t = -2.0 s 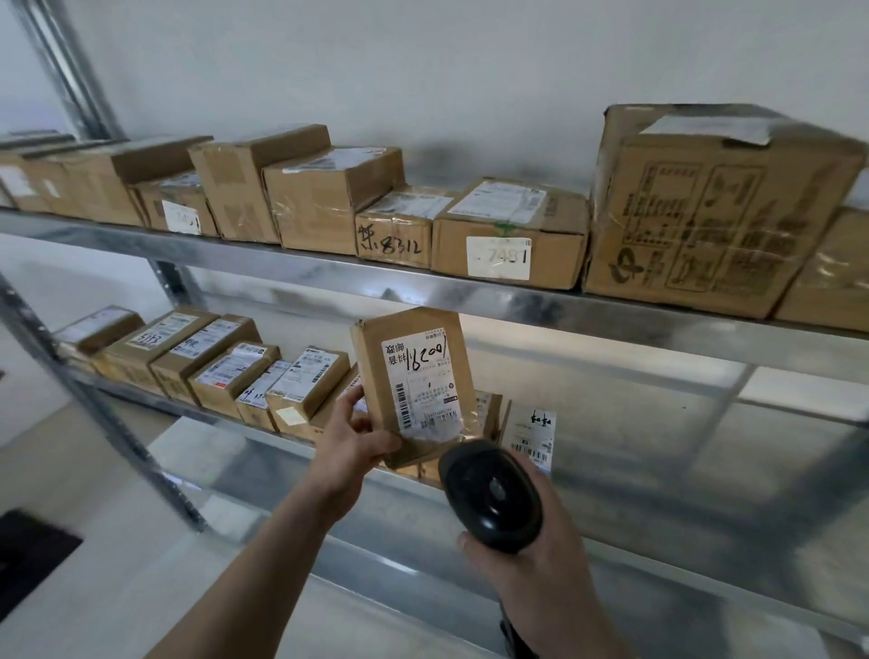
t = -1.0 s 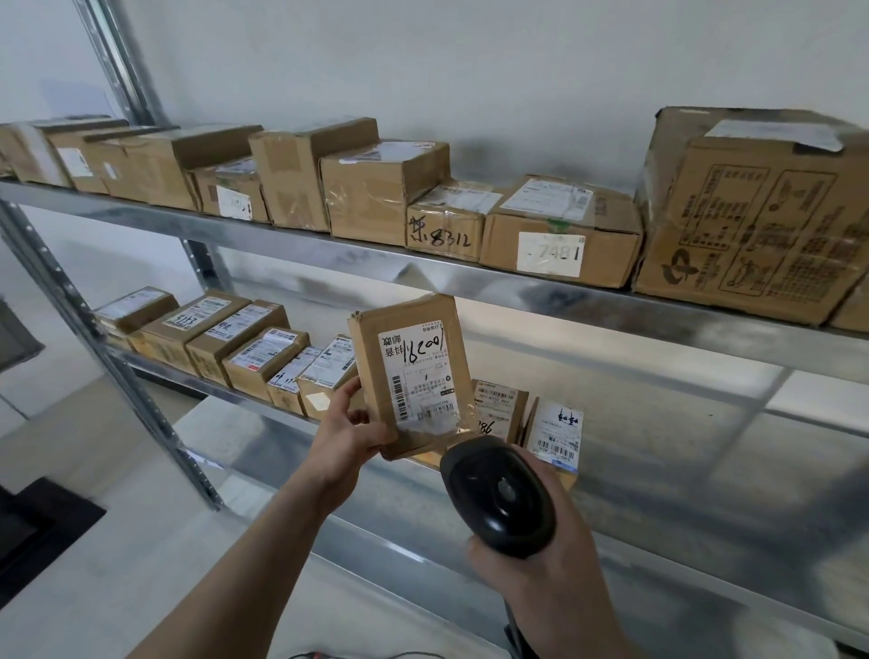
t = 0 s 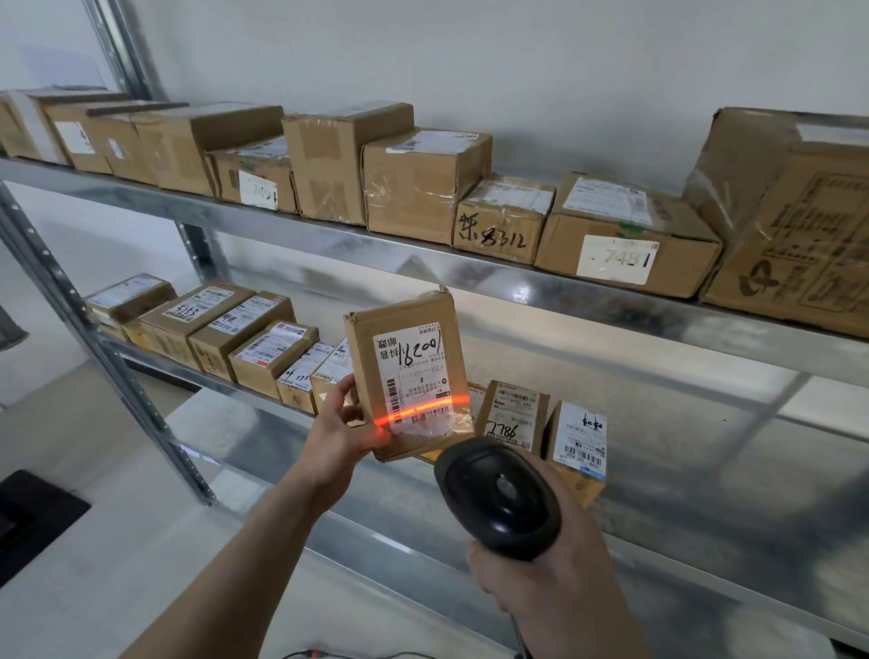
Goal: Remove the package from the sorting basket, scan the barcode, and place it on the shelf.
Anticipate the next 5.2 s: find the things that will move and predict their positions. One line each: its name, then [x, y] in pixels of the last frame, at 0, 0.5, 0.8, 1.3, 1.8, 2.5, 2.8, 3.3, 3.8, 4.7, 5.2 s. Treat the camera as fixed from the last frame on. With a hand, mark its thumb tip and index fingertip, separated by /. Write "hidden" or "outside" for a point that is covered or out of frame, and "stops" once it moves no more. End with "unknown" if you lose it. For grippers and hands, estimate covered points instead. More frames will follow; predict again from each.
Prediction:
cardboard parcel with white label marked 100291: [409, 374] [409, 372] [410, 372] [412, 375] [429, 420] [439, 445] [436, 449] [432, 451] [421, 454] [482, 444] [625, 482]
black handheld barcode scanner: [498, 508] [492, 500] [494, 500] [498, 506] [470, 528] [484, 535] [483, 544] [488, 547] [488, 559] [542, 562] [700, 603]
left hand: [398, 440]/[371, 379] [394, 438]/[372, 376] [397, 436]/[375, 376] [400, 436]/[376, 378] [376, 433]/[392, 389] [391, 437]/[410, 397] [385, 441]/[409, 400] [379, 448]/[401, 406] [368, 441]/[393, 405] [424, 445]/[439, 418] [577, 480]/[570, 481]
right hand: [473, 577]/[477, 459] [459, 564]/[472, 451] [461, 565]/[472, 452] [466, 574]/[472, 458] [453, 591]/[457, 464] [471, 610]/[475, 473] [467, 600]/[475, 481] [464, 614]/[476, 482] [462, 627]/[475, 487] [493, 600]/[528, 502] [647, 606]/[697, 540]

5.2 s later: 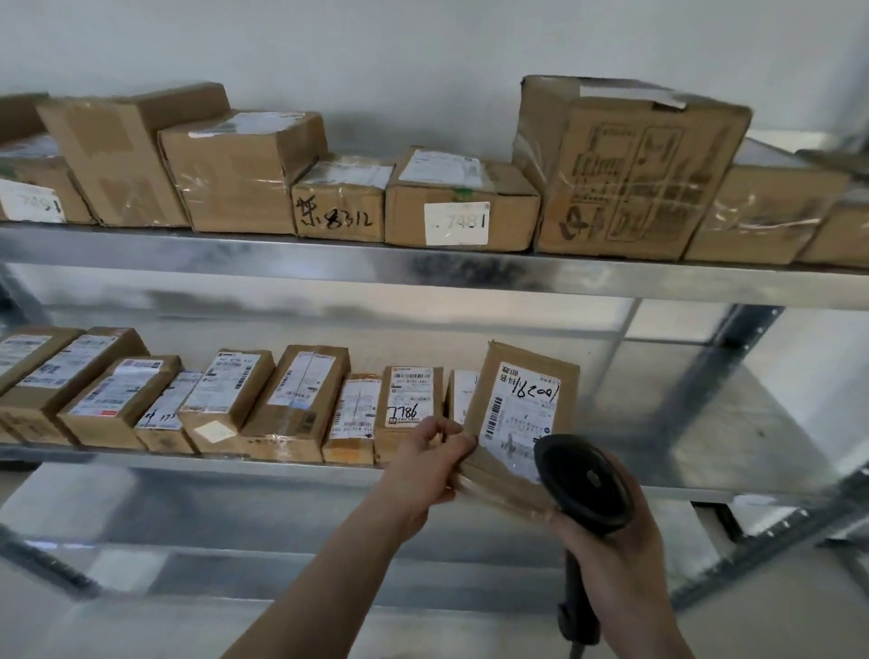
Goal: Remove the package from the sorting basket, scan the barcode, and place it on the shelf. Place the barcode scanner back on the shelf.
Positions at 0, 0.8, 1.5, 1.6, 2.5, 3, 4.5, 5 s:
cardboard parcel with white label marked 100291: [516, 428] [551, 416] [537, 415] stops
black handheld barcode scanner: [582, 511] [625, 443] [603, 440] [602, 439] [600, 440] [595, 445] [410, 530] [394, 530]
left hand: [472, 439]/[468, 442] [542, 438]/[549, 416] [524, 435]/[522, 420] [521, 437]/[520, 419] [504, 436]/[512, 416] [515, 438]/[506, 393] [346, 541]/[306, 464] [320, 551]/[277, 477]
right hand: [544, 530]/[573, 459] [601, 453]/[603, 405] [577, 457]/[587, 409] [575, 454]/[585, 406] [571, 454]/[581, 407] [567, 459]/[582, 403] [364, 547]/[390, 494] [352, 547]/[371, 511]

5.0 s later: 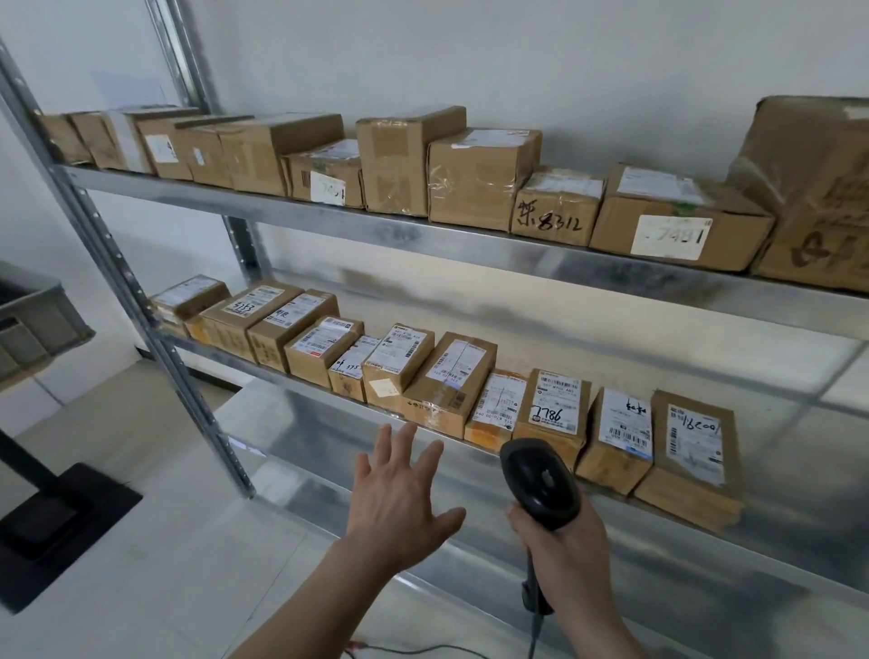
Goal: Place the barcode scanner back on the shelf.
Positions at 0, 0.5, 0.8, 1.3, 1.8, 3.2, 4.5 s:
black handheld barcode scanner: [540, 508] [465, 499] [432, 508] [429, 514] [464, 514] [456, 507] [477, 531]
left hand: [471, 503]/[444, 432] [403, 485]/[397, 416] [375, 488]/[381, 420] [369, 486]/[375, 424] [409, 494]/[407, 431] [399, 480]/[400, 419] [422, 519]/[420, 473]
right hand: [501, 509]/[521, 484] [429, 492]/[456, 477] [403, 501]/[422, 494] [399, 504]/[422, 500] [434, 504]/[460, 494] [427, 499]/[451, 488] [457, 524]/[472, 526]

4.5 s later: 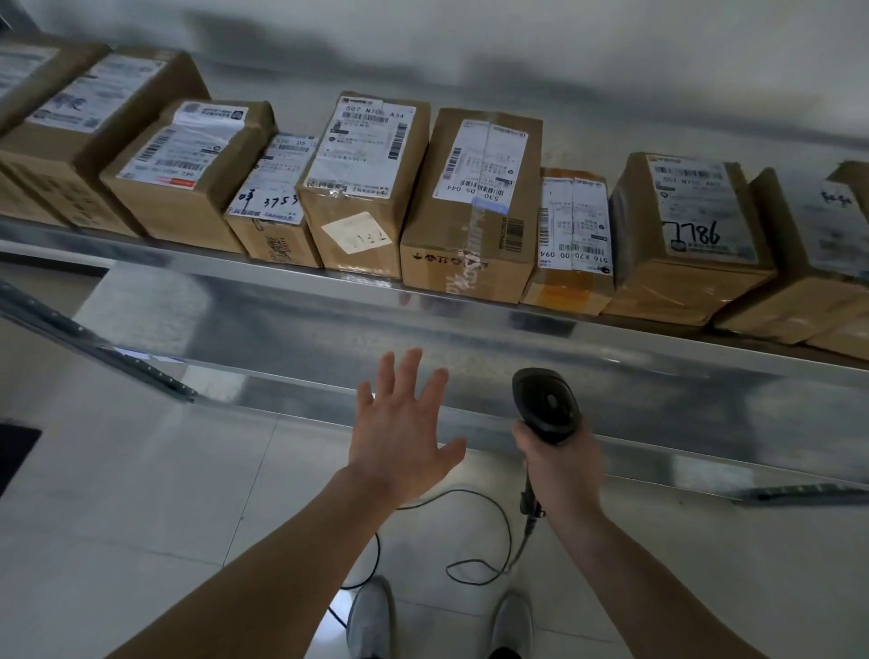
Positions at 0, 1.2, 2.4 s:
black handheld barcode scanner: [545, 427] [518, 378] [518, 357]
left hand: [466, 434]/[443, 364] [460, 411]/[444, 363] [467, 399]/[454, 353]
right hand: [514, 424]/[533, 420] [503, 384]/[511, 376] [504, 354]/[520, 352]

